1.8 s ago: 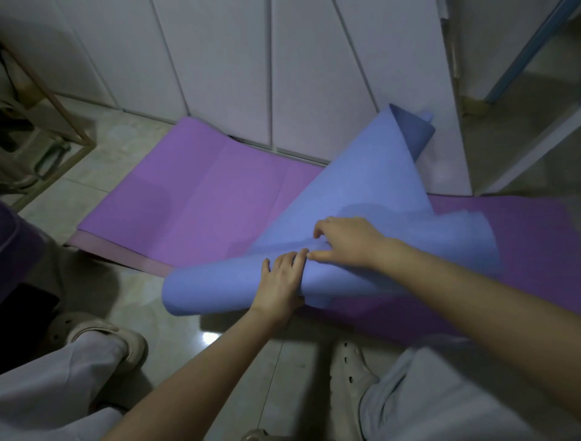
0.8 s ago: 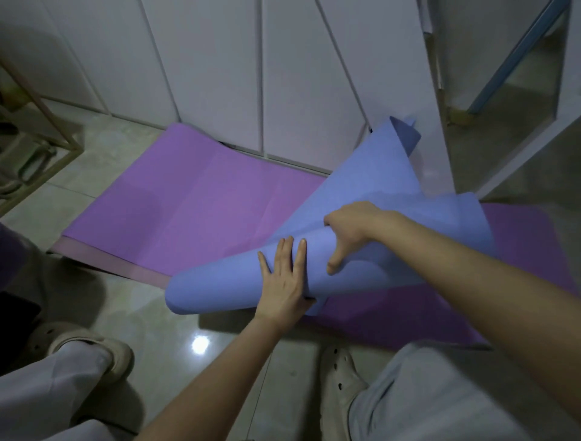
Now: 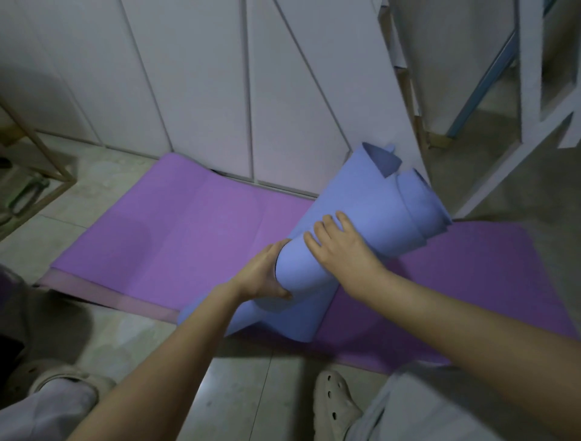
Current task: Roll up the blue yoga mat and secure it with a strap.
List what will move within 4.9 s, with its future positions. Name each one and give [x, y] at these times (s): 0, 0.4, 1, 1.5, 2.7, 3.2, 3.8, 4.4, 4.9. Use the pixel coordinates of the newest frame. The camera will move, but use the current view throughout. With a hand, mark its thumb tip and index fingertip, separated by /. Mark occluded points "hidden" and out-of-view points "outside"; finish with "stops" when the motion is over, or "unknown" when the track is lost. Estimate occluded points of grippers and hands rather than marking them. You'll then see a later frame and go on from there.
blue yoga mat: [309, 266] [298, 254] [247, 268] [229, 278] [308, 276] [348, 271] [360, 278] [349, 283] [312, 299]
left hand: [294, 297]/[292, 241] [309, 267]/[280, 223] [245, 289]/[208, 248] [232, 276]/[196, 230] [315, 301]/[284, 246] [336, 295]/[317, 244] [333, 286]/[342, 240] [323, 303]/[334, 247] [301, 293]/[320, 251]
right hand: [342, 272]/[327, 246] [307, 237]/[283, 209] [227, 190]/[236, 141] [185, 158]/[211, 130] [323, 227]/[316, 223] [404, 256]/[400, 220] [401, 273]/[399, 229] [392, 282]/[404, 247] [356, 301]/[353, 238]

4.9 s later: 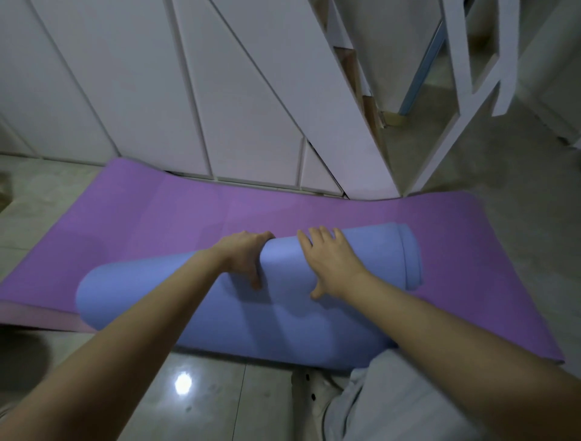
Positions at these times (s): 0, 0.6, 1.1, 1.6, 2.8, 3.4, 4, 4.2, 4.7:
blue yoga mat: [268, 291] [256, 299] [242, 313] [239, 312] [206, 319] [197, 276] [199, 281] [182, 275] [197, 252]
left hand: [257, 287]/[274, 242] [250, 350]/[245, 270] [237, 312]/[248, 264] [227, 314]/[236, 261] [222, 304]/[229, 255] [216, 331]/[228, 248] [177, 317]/[214, 254] [185, 317]/[206, 247] [207, 263]/[186, 212]
right hand: [310, 287]/[301, 226] [284, 291]/[281, 250] [274, 304]/[266, 251] [278, 299]/[274, 259] [260, 308]/[254, 251] [254, 279]/[265, 229] [225, 283]/[242, 270] [226, 262]/[240, 237] [220, 244]/[243, 251]

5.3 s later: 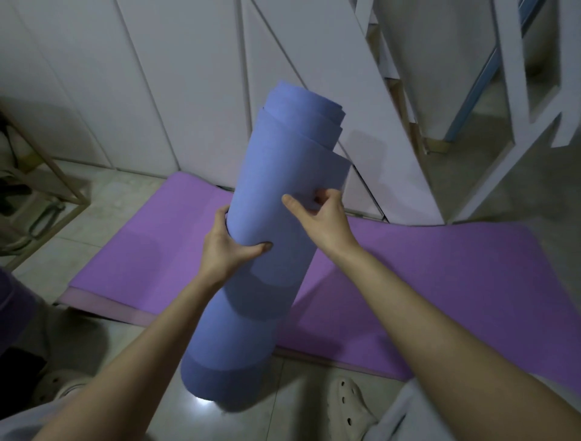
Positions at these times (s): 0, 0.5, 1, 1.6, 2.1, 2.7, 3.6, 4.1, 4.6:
blue yoga mat: [268, 241] [262, 211] [272, 232] [286, 239] [298, 257] [312, 264] [344, 272] [304, 233] [299, 258]
left hand: [272, 245]/[239, 207] [267, 230]/[233, 190] [282, 260]/[248, 221] [290, 277]/[260, 236] [251, 165]/[279, 175] [290, 169]/[303, 172] [250, 175]/[270, 159] [275, 157]/[285, 141] [278, 160]/[270, 149]
right hand: [279, 198]/[309, 193] [275, 178]/[303, 158] [276, 204]/[298, 178] [322, 129]/[301, 165] [320, 171]/[313, 175] [333, 192]/[335, 183] [385, 182]/[393, 168] [355, 177]/[365, 178] [316, 173]/[339, 140]

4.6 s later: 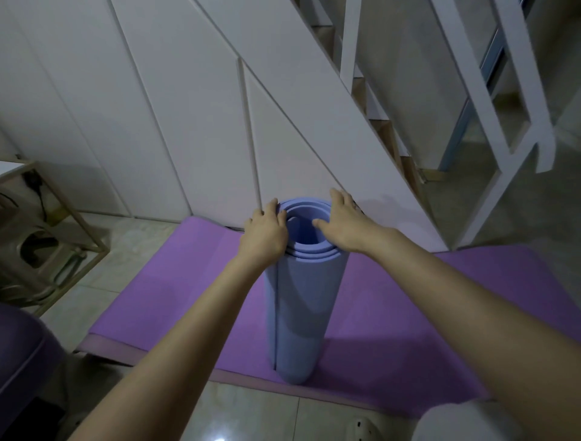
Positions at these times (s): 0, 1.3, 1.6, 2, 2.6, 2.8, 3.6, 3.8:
blue yoga mat: [304, 293] [294, 296] [291, 298] [286, 301] [292, 293] [267, 270] [150, 283] [126, 298]
left hand: [280, 208]/[273, 198] [263, 217]/[271, 231] [251, 231]/[257, 239] [267, 239]/[250, 236] [263, 241]/[261, 211] [235, 236]/[239, 201] [129, 280]/[128, 258] [101, 298]/[100, 275]
right hand: [313, 217]/[331, 187] [317, 220]/[308, 198] [311, 224]/[324, 207] [275, 244]/[279, 238] [277, 246]/[274, 201] [251, 223]/[252, 201] [154, 265]/[148, 247] [128, 281]/[127, 268]

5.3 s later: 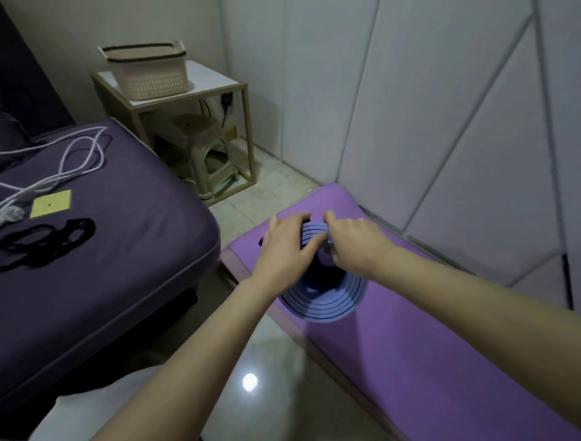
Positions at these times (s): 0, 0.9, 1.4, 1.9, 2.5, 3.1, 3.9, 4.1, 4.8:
blue yoga mat: [322, 273] [369, 332] [367, 329] [380, 318] [414, 329] [422, 323] [419, 321] [407, 316] [387, 325]
black elastic loop strap: [261, 242] [353, 295] [478, 218] [477, 241] [560, 261] [579, 282] [545, 314] [498, 317] [454, 352]
left hand: [321, 230]/[309, 211] [384, 257]/[394, 230] [379, 249]/[381, 202] [384, 222]/[371, 193] [419, 238]/[396, 223] [401, 234]/[393, 248] [417, 273]/[399, 278] [403, 275]/[385, 273] [336, 261]/[329, 245]
right hand: [332, 239]/[329, 220] [401, 232]/[392, 249] [435, 192]/[447, 233] [412, 292]/[403, 245] [458, 269]/[475, 255] [468, 265]/[524, 268] [477, 283]/[499, 297] [464, 314]/[460, 295] [449, 327]/[429, 300]

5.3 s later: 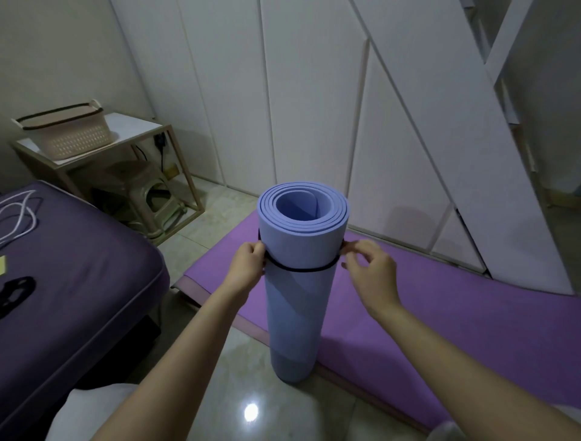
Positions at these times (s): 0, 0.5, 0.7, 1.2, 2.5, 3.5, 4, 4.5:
blue yoga mat: [298, 284] [300, 283] [294, 282] [301, 276] [295, 276] [313, 272] [319, 273] [313, 294]
black elastic loop strap: [302, 269] [305, 276] [298, 274] [306, 274] [295, 289] [314, 292] [314, 293] [316, 328]
left hand: [261, 243]/[267, 251] [261, 254]/[266, 261] [252, 254]/[256, 260] [265, 239]/[273, 248] [264, 263]/[265, 264] [284, 264]/[291, 286] [272, 277]/[274, 274] [272, 260]/[280, 266]
right hand: [351, 250]/[341, 247] [350, 249]/[340, 245] [341, 247]/[335, 244] [346, 235]/[348, 241] [332, 265]/[322, 258] [342, 279]/[352, 277] [354, 278]/[349, 280] [345, 283]/[340, 277]

